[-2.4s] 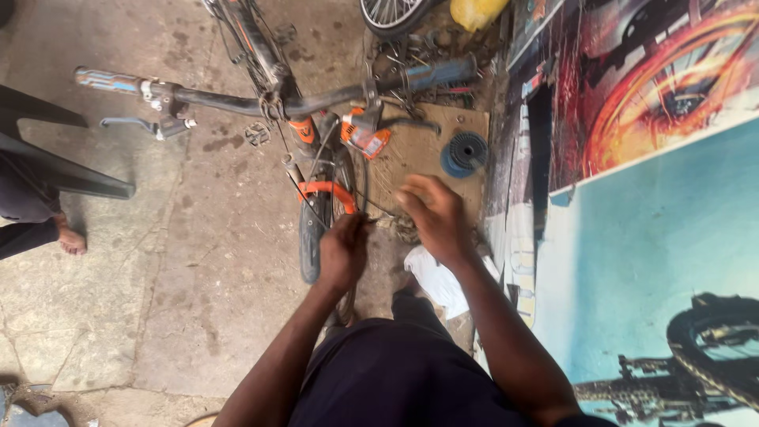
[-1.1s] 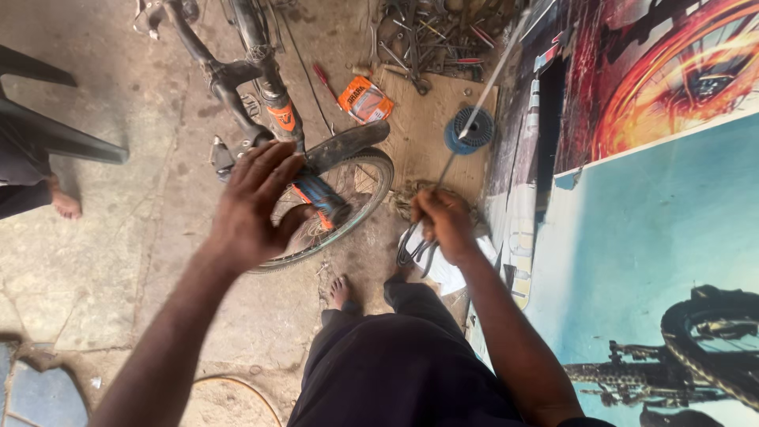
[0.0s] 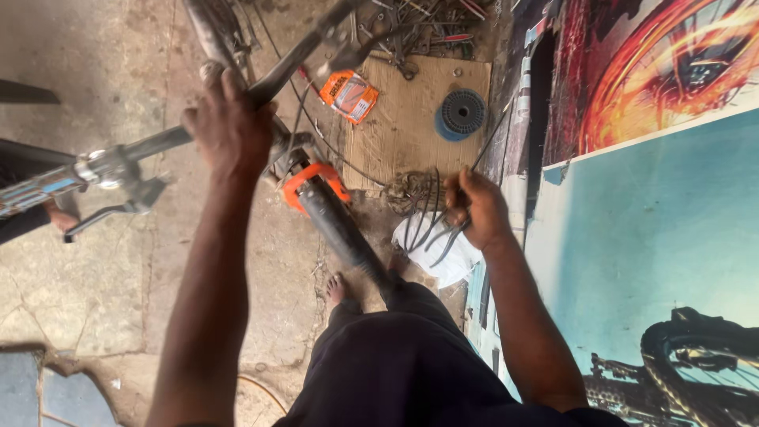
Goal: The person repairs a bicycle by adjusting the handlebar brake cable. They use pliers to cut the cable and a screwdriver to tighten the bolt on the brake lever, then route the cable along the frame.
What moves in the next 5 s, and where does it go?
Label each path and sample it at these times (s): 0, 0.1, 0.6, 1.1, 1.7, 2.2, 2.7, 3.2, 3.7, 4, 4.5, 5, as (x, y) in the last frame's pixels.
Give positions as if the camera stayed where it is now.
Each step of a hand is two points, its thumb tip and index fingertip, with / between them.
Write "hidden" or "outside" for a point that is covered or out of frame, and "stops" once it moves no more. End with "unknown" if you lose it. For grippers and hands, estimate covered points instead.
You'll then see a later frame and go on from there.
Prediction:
black and orange bicycle: (261, 113) (265, 120) (260, 105) (258, 117) (258, 117) (258, 117) (258, 117) (258, 117) (258, 117) (258, 117) (258, 106) (258, 132)
metal pliers: (448, 237) (444, 233) (443, 238) (433, 234) (428, 267) (424, 289) (405, 322) (463, 311) (443, 294) (440, 278) (463, 244) (430, 221)
black cable housing: (441, 196) (432, 197) (442, 202) (426, 222) (361, 248) (340, 258) (372, 288) (346, 298) (427, 274) (429, 243) (466, 199) (428, 180)
left hand: (269, 105)/(228, 72) (281, 96)/(228, 64) (289, 88)/(250, 50) (372, 263)/(376, 251) (320, 223)/(330, 213) (217, 245)/(230, 245) (344, 310)/(319, 274) (306, 296)/(307, 290) (435, 322)/(425, 273) (379, 213)/(380, 172) (259, 113)/(238, 88) (274, 123)/(246, 104)
right hand: (468, 170)/(452, 186) (472, 164)/(454, 180) (481, 169)/(457, 182) (482, 160)/(461, 171) (370, 239)/(378, 224) (428, 237)/(427, 234) (404, 272)/(399, 274) (486, 260)/(479, 261) (460, 257)/(423, 264) (446, 224)/(440, 231) (468, 181)/(459, 199) (429, 163)/(419, 185)

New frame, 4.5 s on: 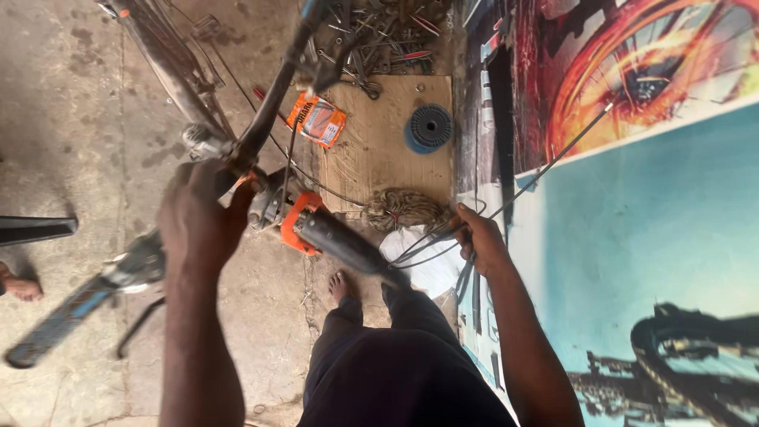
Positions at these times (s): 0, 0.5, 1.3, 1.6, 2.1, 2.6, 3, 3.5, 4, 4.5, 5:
black and orange bicycle: (243, 164) (243, 185) (223, 195) (240, 190) (240, 198) (235, 198) (234, 205) (234, 200) (234, 201) (236, 200) (225, 202)
metal pliers: (466, 270) (424, 244) (378, 203) (367, 217) hidden hidden hidden hidden hidden hidden hidden
black cable housing: (463, 225) (417, 203) (388, 142) (385, 157) (361, 147) (366, 113) (366, 116) (363, 114) (364, 123) (355, 171) (243, 333)
left hand: (255, 183)/(230, 162) (265, 182)/(234, 168) (301, 176)/(274, 132) (311, 140)/(301, 87) (327, 131)/(293, 91) (315, 146)/(289, 93) (278, 181)/(257, 151) (297, 157)/(295, 155) (284, 155)/(298, 162) (296, 159)/(297, 159) (311, 181)/(311, 173)
right hand: (462, 208)/(456, 226) (415, 186)/(408, 209) (366, 131)/(353, 153) (362, 147)/(350, 168) (347, 112)/(335, 137) (337, 110)/(327, 140) (336, 111)/(331, 143) (334, 111)/(331, 144) (336, 113)/(338, 151) (325, 195)/(334, 214) outside

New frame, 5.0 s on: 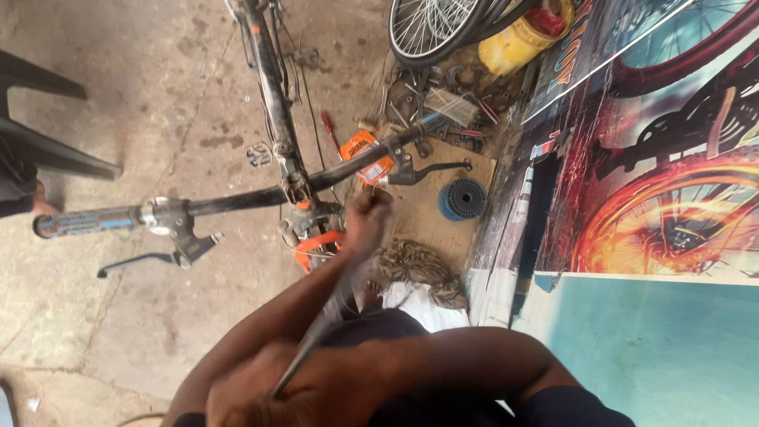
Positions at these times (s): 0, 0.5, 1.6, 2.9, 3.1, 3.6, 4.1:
black and orange bicycle: (299, 192) (309, 196) (312, 185) stops
black cable housing: (326, 314) (320, 330) (386, 230) hidden hidden hidden hidden
thin steel brake wire: (379, 185) (383, 196) (387, 181) stops
left hand: (388, 207)/(391, 200) (373, 219)/(380, 199) (386, 188)/(384, 182) (394, 190)/(395, 192) (396, 192)/(394, 195) (392, 189)/(391, 179) (393, 182)/(390, 184)
right hand: outside outside (399, 253)/(394, 237) (404, 186)/(414, 166) (405, 186)/(414, 167) (410, 189)/(414, 169) (404, 194)/(401, 171)

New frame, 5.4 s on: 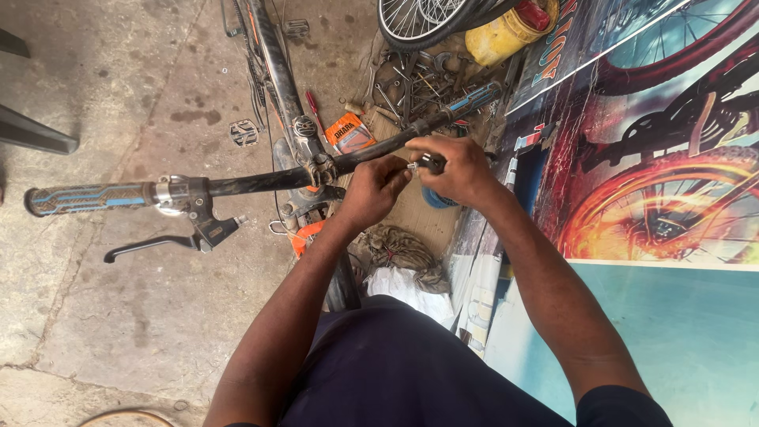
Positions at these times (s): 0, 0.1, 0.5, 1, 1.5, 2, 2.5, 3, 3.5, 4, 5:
metal pliers: (428, 164) (426, 167) (427, 165) (425, 166) (432, 159) (427, 164) (424, 167) (420, 169) (437, 183) (443, 188) (441, 187)
thin steel brake wire: (407, 167) (407, 168) (406, 167) (406, 165) (407, 166) (405, 165) (402, 167) (402, 164) (400, 167) (397, 163) (384, 148)
left hand: (407, 175)/(406, 170) (408, 175)/(407, 170) (409, 173)/(406, 170) (408, 163)/(404, 170) (409, 165)/(403, 177) (407, 165)/(404, 168) (402, 172)/(400, 170) (398, 168)/(396, 166) (392, 166)/(394, 168) (393, 159)/(393, 149) (387, 122)/(377, 112)
right hand: (419, 169)/(408, 143) (418, 170)/(405, 144) (415, 167)/(409, 137) (419, 168)/(411, 151) (422, 170)/(412, 150) (419, 170)/(416, 158) (417, 169)/(416, 157) (415, 171)/(415, 161) (422, 180)/(419, 158) (422, 175)/(435, 150) (412, 180)/(426, 156)

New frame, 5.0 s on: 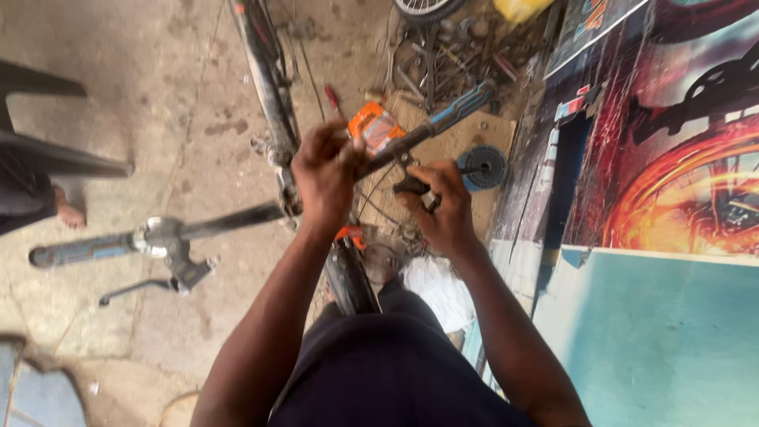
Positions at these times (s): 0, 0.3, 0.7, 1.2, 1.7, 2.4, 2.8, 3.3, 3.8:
metal pliers: (433, 204) (431, 206) (427, 201) (417, 211) (419, 296) (388, 246) (376, 239) stops
thin steel brake wire: (362, 166) (378, 158) (387, 150) (398, 140) (378, 143) (386, 179) (382, 177) (383, 176) (389, 173)
left hand: (359, 138)/(350, 125) (391, 133)/(404, 139) (432, 149)/(431, 154) (420, 117)/(424, 133) (378, 124)/(389, 127) (393, 159)/(401, 161) (389, 159)/(402, 157) (393, 156)/(403, 159) (395, 151)/(403, 156)
right hand: (398, 198)/(412, 170) (399, 199)/(411, 173) (402, 195)/(416, 185) (398, 210)/(406, 185) (401, 318)/(396, 301) (391, 281)/(363, 253) (378, 262)/(352, 242) (383, 236)/(346, 232) (379, 245)/(351, 241)

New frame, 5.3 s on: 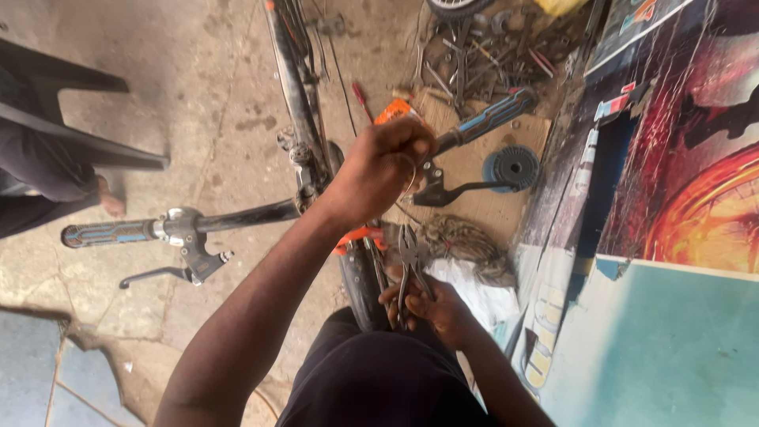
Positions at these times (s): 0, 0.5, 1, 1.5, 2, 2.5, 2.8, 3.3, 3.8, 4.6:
black and orange bicycle: (308, 199) (310, 165) (306, 143) (320, 120) (331, 169) (341, 173) (338, 181) (330, 186) (333, 193) (317, 189)
metal pliers: (410, 267) (425, 267) (420, 253) (436, 259) (426, 265) (414, 255) (417, 253) (411, 265) stops
thin steel brake wire: (412, 172) (383, 172) (368, 147) (426, 154) (478, 160) (482, 170) (485, 179) (486, 176) (481, 177) hidden
left hand: (420, 143)/(430, 154) (394, 149)/(412, 150) (381, 115)/(400, 124) (440, 116)/(448, 123) (487, 147)/(487, 154) (489, 158)/(492, 161) (486, 167)/(489, 172) (500, 172)/(501, 174) (496, 165)/(495, 168) (473, 191)/(473, 182)
right hand: (410, 297)/(393, 272) (421, 296)/(408, 266) (413, 278)/(397, 264) (425, 275)/(407, 276) (432, 284)/(404, 266) (425, 266)/(388, 251) (435, 250)/(393, 244) (418, 273)/(395, 260) (406, 284)/(382, 248) (404, 277)/(388, 277)

